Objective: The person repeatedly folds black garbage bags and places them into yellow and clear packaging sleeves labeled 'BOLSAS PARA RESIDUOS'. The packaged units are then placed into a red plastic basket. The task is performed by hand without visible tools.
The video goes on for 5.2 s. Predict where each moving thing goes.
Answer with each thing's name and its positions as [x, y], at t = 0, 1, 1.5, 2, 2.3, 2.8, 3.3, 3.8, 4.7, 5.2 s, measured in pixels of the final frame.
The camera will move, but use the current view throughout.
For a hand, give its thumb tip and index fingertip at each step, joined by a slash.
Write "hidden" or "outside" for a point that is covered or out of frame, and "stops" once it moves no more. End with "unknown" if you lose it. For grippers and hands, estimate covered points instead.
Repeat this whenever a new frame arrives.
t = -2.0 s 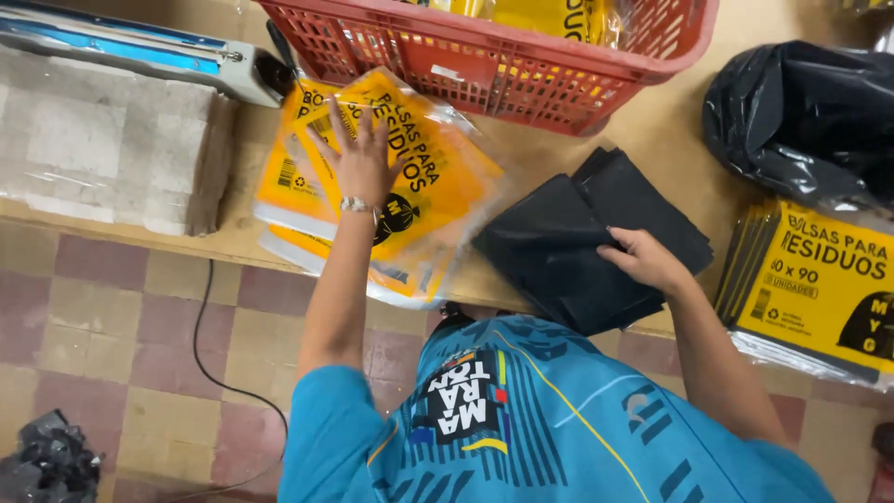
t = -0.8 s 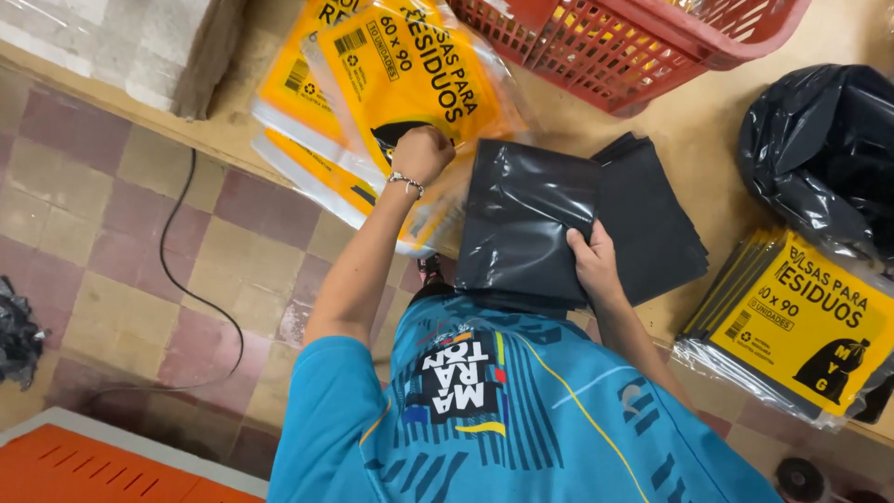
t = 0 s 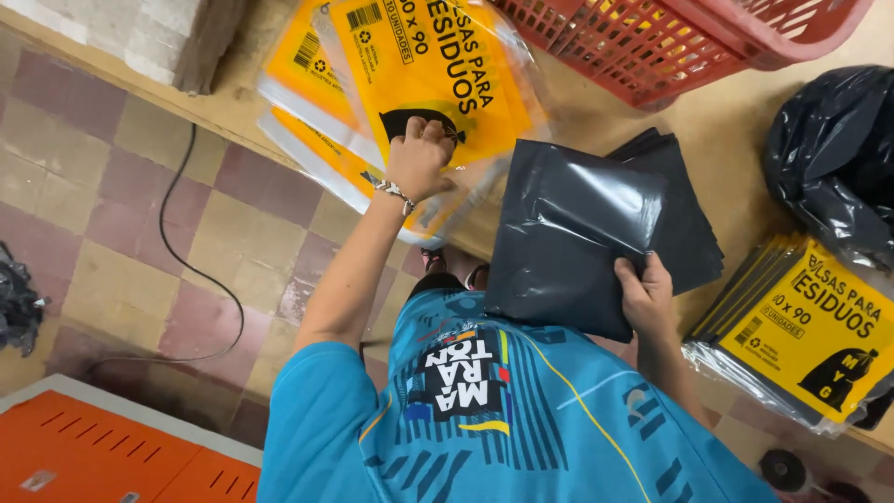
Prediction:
folded black garbage bag: [573, 238] [465, 231] [461, 203] [457, 244] hidden hidden hidden hidden hidden hidden
yellow printed packaging sleeve: [430, 77] [439, 69] [433, 64] [468, 151] [458, 136] outside hidden hidden hidden hidden
folded black garbage bag: [680, 210] [680, 210] [680, 210] [680, 210] [680, 210] [653, 237] [649, 230] [586, 248] [544, 232] [541, 225]
left hand: [446, 181]/[443, 165] [468, 159]/[462, 137] [404, 180]/[385, 163] [401, 252]/[401, 240] [420, 216]/[422, 180] outside [624, 179]/[586, 164] [564, 208]/[574, 191] [473, 149]/[473, 130] [473, 138]/[470, 135]
right hand: [627, 257]/[621, 248] [504, 226]/[504, 210] [513, 127]/[529, 119] [511, 232]/[511, 232] [480, 208]/[475, 223] [558, 251]/[583, 224] [581, 246]/[585, 246] [635, 244]/[643, 223] [594, 237]/[592, 226] [588, 232]/[587, 225]

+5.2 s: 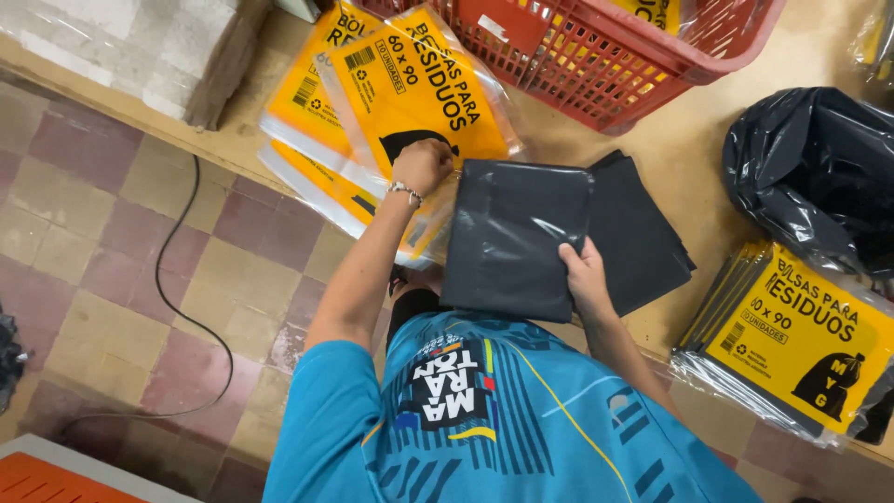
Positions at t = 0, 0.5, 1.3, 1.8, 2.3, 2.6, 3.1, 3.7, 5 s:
yellow printed packaging sleeve: hidden hidden outside outside outside outside outside [600, 18] outside
folded black garbage bag: [520, 240] [464, 237] [465, 260] hidden hidden hidden hidden hidden hidden
yellow printed packaging sleeve: [419, 101] [418, 104] [428, 177] [397, 126] outside outside outside outside outside
yellow printed packaging sleeve: hidden hidden hidden [415, 208] [429, 174] [424, 185] stops
left hand: [453, 164]/[451, 162] [458, 171]/[453, 159] [395, 286]/[396, 270] [358, 165]/[357, 153] outside outside outside outside outside
right hand: [562, 241]/[561, 235] [494, 224]/[488, 210] [512, 246]/[510, 257] [411, 167]/[401, 185] [498, 194]/[495, 194] [556, 220]/[554, 217] [660, 7]/[658, 7] outside outside

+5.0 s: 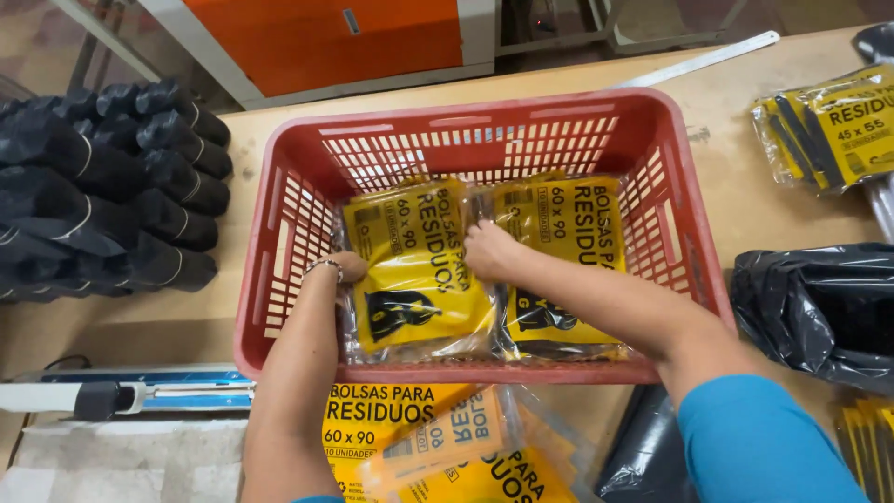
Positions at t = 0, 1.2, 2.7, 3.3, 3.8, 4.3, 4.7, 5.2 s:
folded black garbage bag: [645, 450] [703, 467] [696, 495] [621, 483] outside outside outside outside
yellow printed packaging sleeve: [475, 458] [481, 469] [456, 484] [430, 456] [434, 449] [439, 478] [444, 466] [441, 460]
left hand: [349, 268]/[348, 277] [481, 497]/[473, 444] [664, 463]/[657, 436] [496, 474]/[492, 470] [486, 471]/[482, 470] [503, 502]/[491, 493] outside/[497, 496] outside
right hand: [477, 265]/[480, 263] outside/[651, 490] [713, 498]/[745, 435] [649, 483]/[652, 472] outside outside [550, 490]/[545, 470] [533, 448]/[535, 448]

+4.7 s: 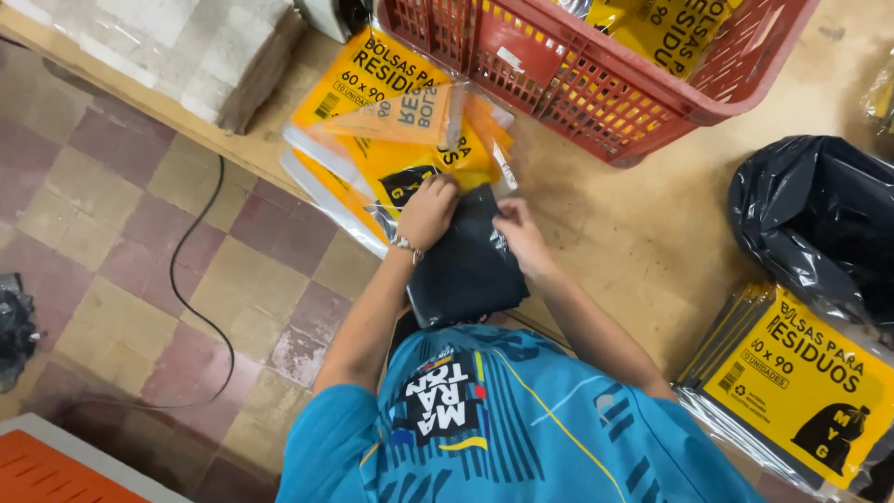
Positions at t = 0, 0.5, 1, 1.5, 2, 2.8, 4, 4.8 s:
folded black garbage bag: [465, 263] [449, 250] [424, 225] hidden hidden hidden hidden hidden
yellow printed packaging sleeve: [426, 151] [425, 155] [439, 177] [478, 85] [550, 47] outside stops
left hand: [456, 199]/[455, 190] [386, 230]/[379, 227] [362, 216]/[347, 206] [386, 56]/[387, 36] unknown
right hand: [495, 216]/[501, 204] [501, 187]/[500, 194] [498, 200]/[493, 213] [544, 126]/[522, 133] [558, 229]/[551, 238] [408, 191]/[418, 177] [53, 13]/[77, 13] outside

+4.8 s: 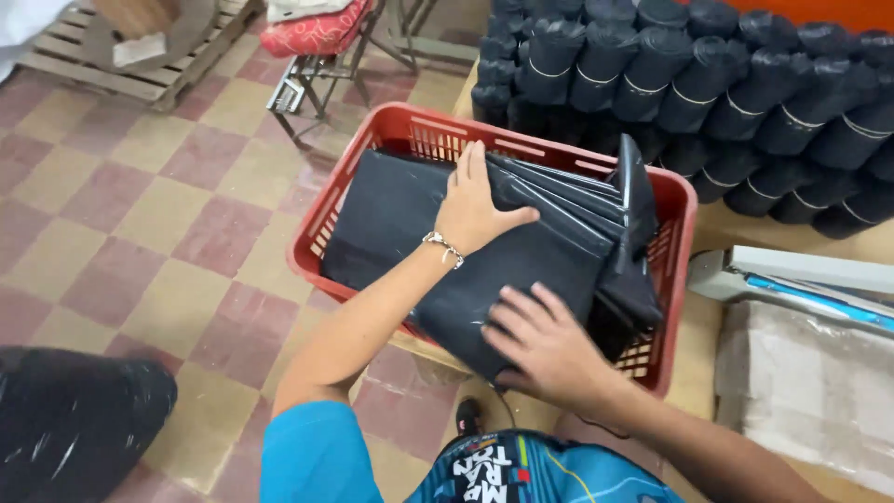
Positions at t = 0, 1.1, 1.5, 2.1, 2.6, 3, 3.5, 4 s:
stack of folded black bags: [524, 265] [504, 257] [534, 273] [625, 314] outside outside outside outside
left hand: [534, 213]/[477, 143] [444, 175]/[468, 214] [471, 188]/[496, 239] [608, 386]/[601, 296] outside outside outside outside
right hand: [500, 379]/[491, 337] [525, 259]/[556, 268] [568, 265]/[579, 281] [698, 288]/[690, 275] outside outside outside outside

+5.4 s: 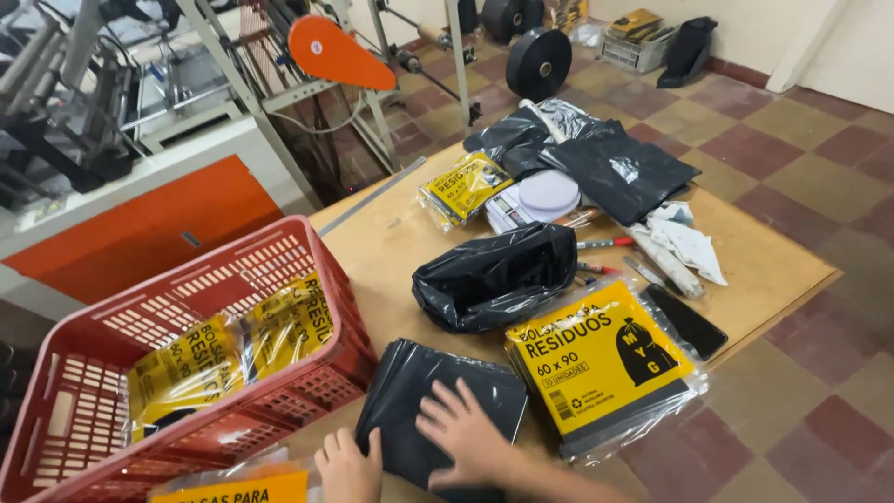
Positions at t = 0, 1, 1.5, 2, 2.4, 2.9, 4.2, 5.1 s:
yellow printed packaging sleeve: [237, 489] [237, 489] [237, 489] outside outside outside outside outside
folded black garbage bag: hidden hidden [367, 476] outside outside outside outside outside
left hand: [375, 429]/[353, 440] [407, 375]/[399, 371] outside outside outside outside outside outside
right hand: [433, 468]/[419, 420] outside/[454, 488] [442, 499]/[403, 444] [378, 483]/[379, 477] outside outside [296, 485]/[320, 460] outside

